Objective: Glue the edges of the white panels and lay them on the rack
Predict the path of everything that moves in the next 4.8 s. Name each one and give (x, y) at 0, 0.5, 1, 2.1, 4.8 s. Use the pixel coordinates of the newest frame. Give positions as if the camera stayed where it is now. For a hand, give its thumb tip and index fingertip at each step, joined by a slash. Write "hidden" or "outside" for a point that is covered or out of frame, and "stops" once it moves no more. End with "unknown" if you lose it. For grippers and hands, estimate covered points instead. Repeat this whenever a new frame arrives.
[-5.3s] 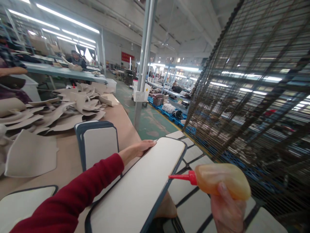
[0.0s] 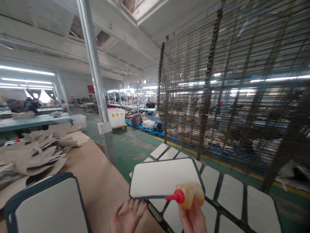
glue squeeze bottle with red nozzle: (189, 195) (179, 207) (219, 182) (215, 179) (223, 200)
white panel with dark border: (166, 178) (152, 197) (136, 207) (125, 221) (123, 220)
left hand: (125, 204)/(127, 199) (160, 176)/(159, 167) (150, 185)/(151, 184) (139, 192)/(147, 189) (134, 183)/(141, 180)
right hand: (194, 195)/(188, 190) (184, 204)/(176, 199) (224, 183)/(220, 174) (214, 182)/(216, 164) (215, 198)/(230, 194)

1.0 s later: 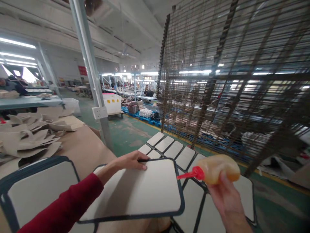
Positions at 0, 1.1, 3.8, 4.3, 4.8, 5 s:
glue squeeze bottle with red nozzle: (217, 170) (214, 167) (221, 186) (213, 181) (201, 178) (196, 180)
white panel with dark border: (135, 190) (124, 203) (122, 201) (128, 200) (126, 202) (125, 204)
left hand: (148, 170)/(149, 169) (139, 177)/(146, 175) (133, 169)/(140, 165) (133, 170)/(140, 168) (129, 169)/(135, 168) (128, 169)/(134, 170)
right hand: (223, 171)/(218, 163) (213, 170)/(216, 153) (214, 185)/(227, 181) (205, 181)/(222, 173) (195, 183)/(203, 174) (191, 179)/(200, 173)

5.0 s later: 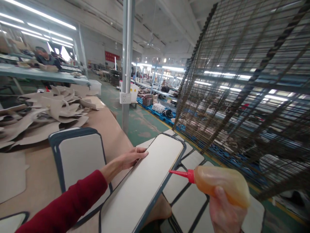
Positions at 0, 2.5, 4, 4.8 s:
glue squeeze bottle with red nozzle: (219, 184) hidden (223, 183) (193, 189)
white panel with dark border: (144, 183) (145, 167) (150, 165) (149, 164)
left hand: (150, 154)/(153, 157) (150, 143)/(146, 144) (152, 146)/(154, 144) (154, 143)/(154, 143)

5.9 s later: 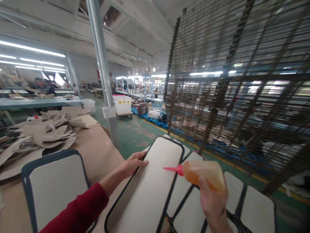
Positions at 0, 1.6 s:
glue squeeze bottle with red nozzle: (201, 173) (182, 184)
white panel with dark border: (148, 188) (153, 184)
left hand: (152, 164)/(156, 157) (160, 165)/(162, 161)
right hand: (198, 175)/(210, 168) (179, 187)/(197, 179)

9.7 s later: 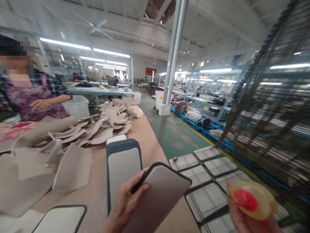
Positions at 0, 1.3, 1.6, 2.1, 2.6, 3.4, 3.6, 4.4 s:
glue squeeze bottle with red nozzle: (252, 199) outside outside outside outside outside outside outside
white panel with dark border: (155, 201) outside outside outside (221, 222) (208, 217) (204, 215) (197, 205)
left hand: (148, 184)/(149, 171) outside outside outside (263, 217)/(262, 215) (242, 193)/(243, 194) (236, 189)/(239, 189) (216, 170)/(218, 166)
right hand: (265, 195)/(249, 184) outside outside outside outside outside outside outside

